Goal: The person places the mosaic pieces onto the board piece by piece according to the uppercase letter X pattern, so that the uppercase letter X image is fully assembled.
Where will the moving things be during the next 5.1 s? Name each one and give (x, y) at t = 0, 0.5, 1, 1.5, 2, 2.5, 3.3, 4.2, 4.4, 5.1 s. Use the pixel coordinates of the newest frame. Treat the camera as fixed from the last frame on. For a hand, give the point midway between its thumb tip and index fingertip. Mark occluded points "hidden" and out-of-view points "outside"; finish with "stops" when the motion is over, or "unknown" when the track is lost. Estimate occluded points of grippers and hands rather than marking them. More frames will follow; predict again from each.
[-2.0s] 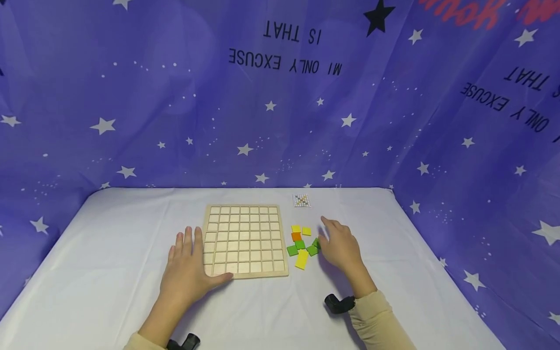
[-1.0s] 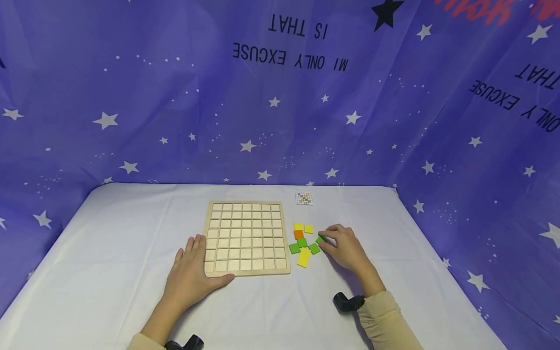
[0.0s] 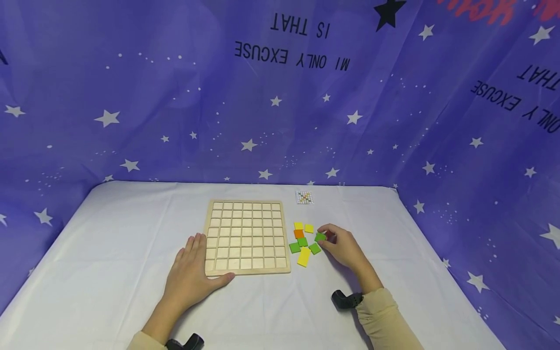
green square tile: (320, 237) (292, 220) (245, 213) (230, 211) stops
right hand: (316, 238) (290, 221) (241, 213) (225, 212) (222, 211) (223, 213) (244, 212) (316, 246) stops

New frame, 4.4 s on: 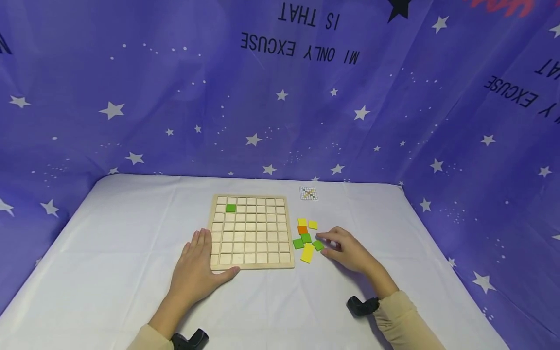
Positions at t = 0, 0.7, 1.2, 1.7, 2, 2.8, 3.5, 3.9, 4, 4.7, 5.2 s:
green square tile: (318, 246) (321, 241) (312, 226) (271, 216) (250, 214) (240, 216) stops
right hand: (318, 245) (320, 244) (312, 227) (270, 216) (248, 213) (239, 216) (239, 218) (242, 219) (246, 218) (301, 231) (301, 231)

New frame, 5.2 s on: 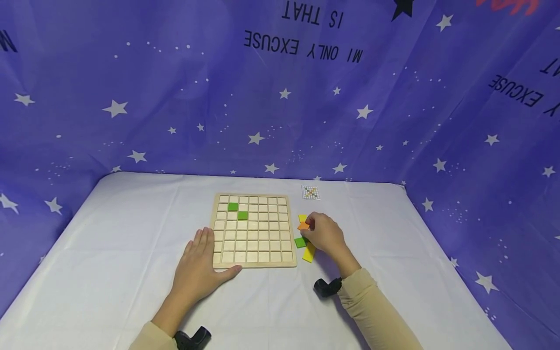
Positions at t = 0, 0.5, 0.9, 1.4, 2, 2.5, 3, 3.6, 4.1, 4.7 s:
orange square tile: (304, 226) (296, 220) (270, 221) (254, 223) stops
right hand: (303, 230) (295, 221) (268, 220) (253, 224) (252, 225) (252, 228) (271, 228) (309, 232) stops

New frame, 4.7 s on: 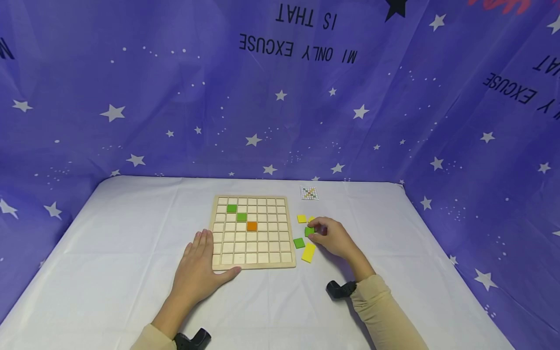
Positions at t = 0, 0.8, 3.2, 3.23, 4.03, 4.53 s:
green square tile: (309, 231) (278, 227) (263, 236) stops
green square tile: (299, 243) hidden (300, 242) (300, 242) (287, 234) (274, 243)
right hand: (307, 233) (275, 228) (295, 246) (295, 245) (285, 235) (271, 243)

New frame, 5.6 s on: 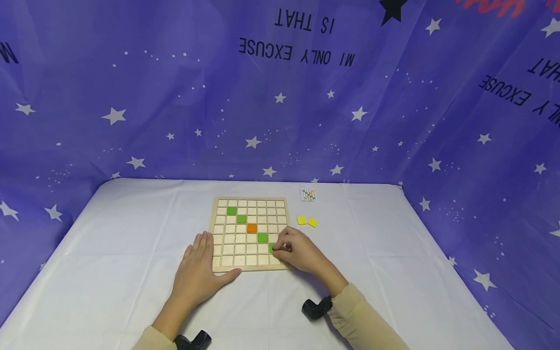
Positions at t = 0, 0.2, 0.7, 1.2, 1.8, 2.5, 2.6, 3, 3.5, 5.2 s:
yellow square tile: (312, 223) (312, 223) (313, 222) (312, 221) (291, 208) (272, 208) stops
yellow square tile: (301, 220) (301, 220) (301, 220) (301, 220) hidden hidden hidden hidden hidden (289, 214)
right hand: (271, 253) (278, 247) (311, 224) (311, 223) (290, 210) (269, 208) (269, 209) (269, 210) (271, 213) (287, 214)

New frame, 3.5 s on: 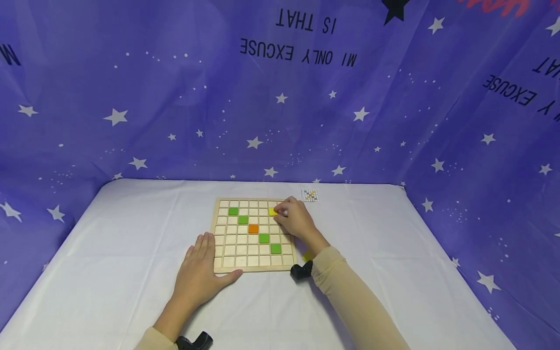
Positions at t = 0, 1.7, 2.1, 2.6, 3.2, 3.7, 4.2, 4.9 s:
yellow square tile: hidden (290, 215) (271, 216) (264, 218) stops
right hand: (273, 214) (288, 215) (269, 216) (261, 219) (261, 220) (264, 222) (288, 227) (310, 248)

